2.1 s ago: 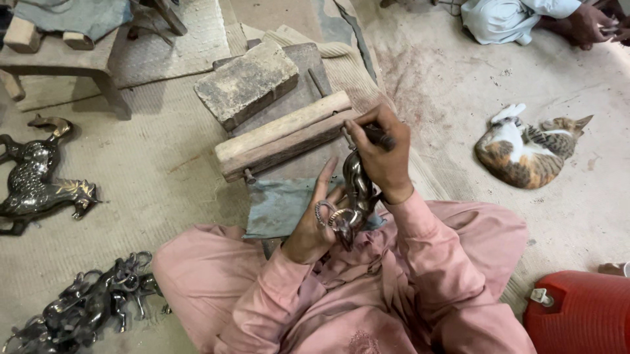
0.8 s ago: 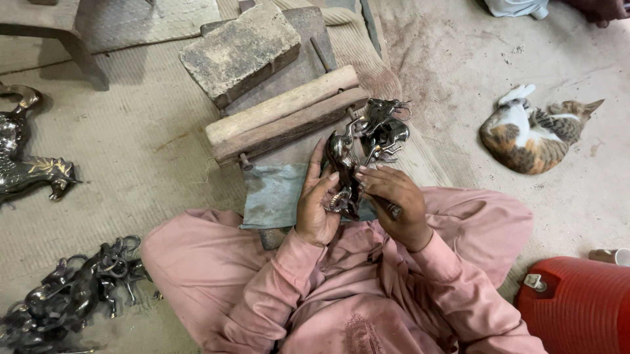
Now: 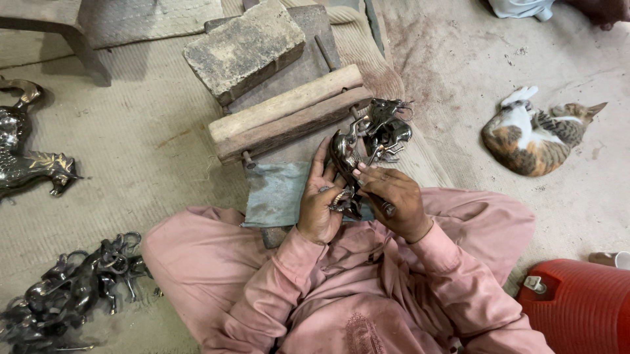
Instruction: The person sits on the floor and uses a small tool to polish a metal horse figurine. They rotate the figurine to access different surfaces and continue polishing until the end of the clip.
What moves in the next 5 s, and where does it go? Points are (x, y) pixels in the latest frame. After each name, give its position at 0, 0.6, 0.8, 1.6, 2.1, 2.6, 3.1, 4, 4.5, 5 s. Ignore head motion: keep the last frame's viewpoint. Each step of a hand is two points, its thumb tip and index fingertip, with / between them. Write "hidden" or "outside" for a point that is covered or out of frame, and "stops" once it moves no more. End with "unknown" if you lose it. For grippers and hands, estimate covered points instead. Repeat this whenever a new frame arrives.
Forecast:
small dark-handled polishing tool: (379, 201) (380, 194) (381, 191) (384, 189) (386, 198) (391, 195) (392, 203) (380, 184) (386, 180) (393, 180)
right hand: (358, 191)/(367, 185) (361, 187)/(371, 178) (363, 185)/(374, 177) (369, 184)/(375, 177) (369, 191)/(376, 185) (374, 191)/(380, 186) (374, 202)/(379, 196) (362, 183)/(366, 170) (366, 177)/(375, 167) (374, 180)/(379, 172)

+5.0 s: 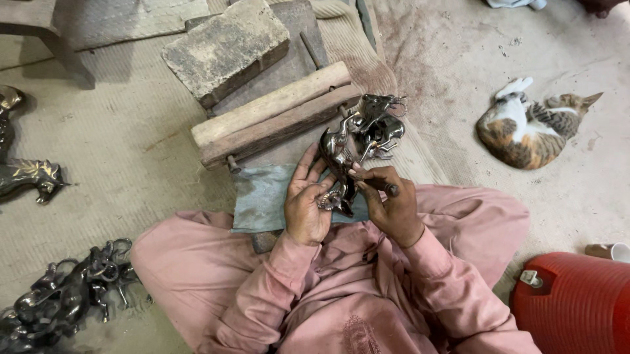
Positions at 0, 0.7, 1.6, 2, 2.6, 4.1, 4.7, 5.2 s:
shiny metal animal figurine: (340, 169) (342, 169) (343, 170) (343, 168) (347, 180) (356, 192) (358, 189) (351, 191)
small dark-handled polishing tool: (380, 184) (379, 197) (384, 194) (383, 201) (418, 215) (422, 182) (420, 191) (407, 197)
left hand: (326, 186)/(317, 142) (325, 186)/(317, 145) (325, 185)/(315, 156) (324, 187)/(316, 159) (326, 198)/(318, 163) (286, 147)/(316, 132) (332, 178)/(311, 134) (328, 187)/(341, 143)
right hand: (361, 183)/(366, 175) (362, 189)/(369, 184) (363, 191)/(363, 186) (366, 199)/(371, 193) (398, 202)/(408, 199) (418, 176)/(421, 174) (411, 185)/(417, 184) (392, 192)/(399, 186)

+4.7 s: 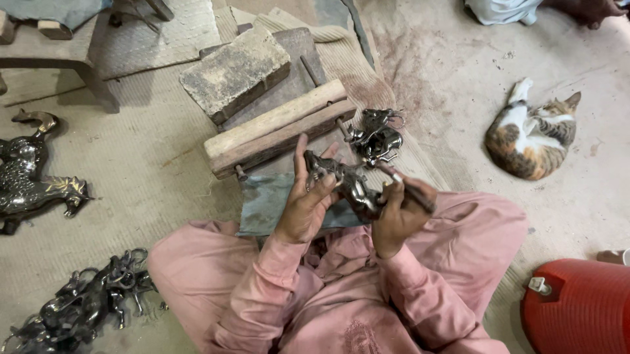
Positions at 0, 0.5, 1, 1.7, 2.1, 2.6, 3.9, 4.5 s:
shiny metal animal figurine: (350, 188) (346, 192) (343, 191) (344, 192) (343, 191) (342, 191) (336, 194) (332, 191)
small dark-handled polishing tool: (408, 189) (398, 196) (365, 175) (361, 169) (363, 173) (369, 180) (364, 193) (357, 206)
left hand: (325, 177)/(308, 141) (324, 188)/(336, 149) (322, 187)/(331, 151) (322, 186)/(331, 151) (324, 187)/(333, 151) (324, 189)/(331, 152) (320, 195)/(327, 158) (320, 194)/(326, 160)
right hand: (399, 184)/(405, 183) (384, 192)/(390, 187) (346, 179)/(352, 170) (344, 175)/(348, 164) (346, 177)/(351, 168) (352, 182)/(358, 174) (349, 192)/(352, 185) (345, 207)/(349, 198)

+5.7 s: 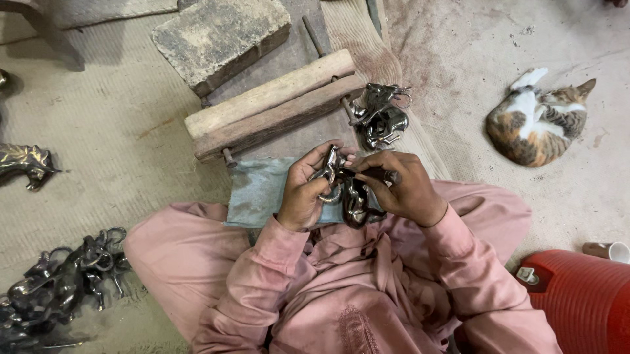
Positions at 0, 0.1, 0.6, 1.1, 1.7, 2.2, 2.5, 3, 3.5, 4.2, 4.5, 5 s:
small dark-handled polishing tool: (376, 174) (376, 173) (376, 169) (382, 176) (382, 185) (380, 195) (382, 197) (396, 211) (395, 212) (395, 214) (388, 223) (380, 233)
right hand: (357, 178)/(366, 166) (357, 177)/(366, 165) (357, 173)/(364, 160) (360, 178)/(369, 169) (364, 184)/(369, 174) (363, 189)/(368, 183) (363, 194)/(368, 188) (377, 206)/(381, 195) (367, 196)/(380, 201) (366, 202)/(378, 205) (361, 209)/(377, 214) (361, 214)/(372, 220)

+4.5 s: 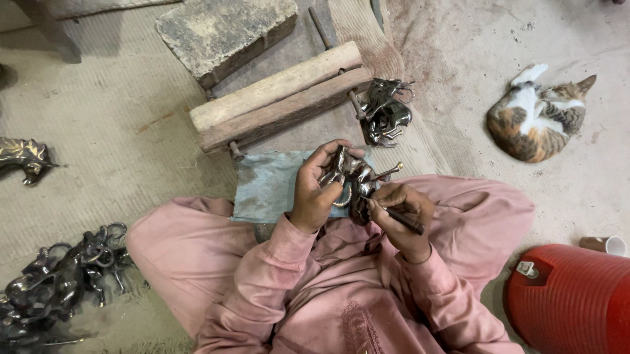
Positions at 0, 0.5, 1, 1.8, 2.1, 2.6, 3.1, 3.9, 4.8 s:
shiny metal animal figurine: (359, 184) (360, 186) (361, 200) (349, 200) (348, 198) (346, 198) (348, 198) (351, 201) (335, 193)
small dark-handled polishing tool: (399, 216) (392, 226) (422, 250) (393, 201) (392, 198) (383, 206) (390, 201) (408, 214) (472, 209)
left hand: (338, 183)/(351, 143) (338, 183)/(352, 144) (335, 186)/(350, 153) (329, 191)/(350, 157) (329, 190)/(348, 157) (330, 189)/(346, 156) (325, 190)/(345, 157) (328, 187)/(345, 157) (337, 157)/(327, 136)
right hand: (372, 202)/(388, 207) (373, 208)/(384, 213) (393, 235)/(402, 237) (367, 183)/(377, 189) (364, 182)/(376, 188) (356, 193)/(368, 196) (363, 184)/(376, 189) (383, 188)/(394, 195) (455, 189)/(476, 188)

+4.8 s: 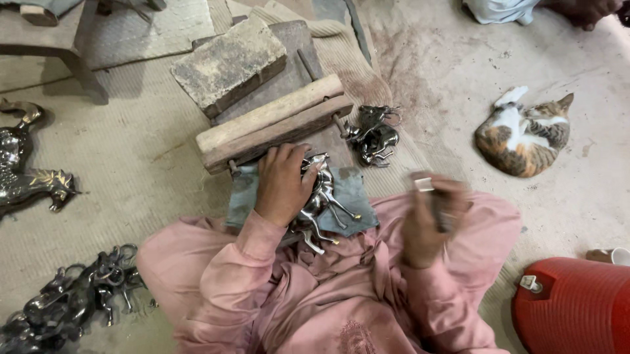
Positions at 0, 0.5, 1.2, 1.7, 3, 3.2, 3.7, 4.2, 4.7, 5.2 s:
small dark-handled polishing tool: (434, 205) (376, 176) (357, 162) (355, 156) (366, 194) (363, 189) (355, 174) (351, 167) (355, 181) (358, 188)
left hand: (317, 167)/(308, 150) (314, 160)/(310, 153) (311, 157)/(309, 150) (312, 155)/(309, 149) (311, 159)/(309, 154) stops
right hand: (418, 188)/(435, 186) (358, 180)/(356, 173) (336, 170)/(341, 166) (339, 168)/(344, 163) (348, 199)/(352, 198) (348, 197)/(352, 196) (336, 178)/(338, 174) (334, 176)/(336, 170) (337, 185)/(341, 184) (339, 190)/(344, 189)

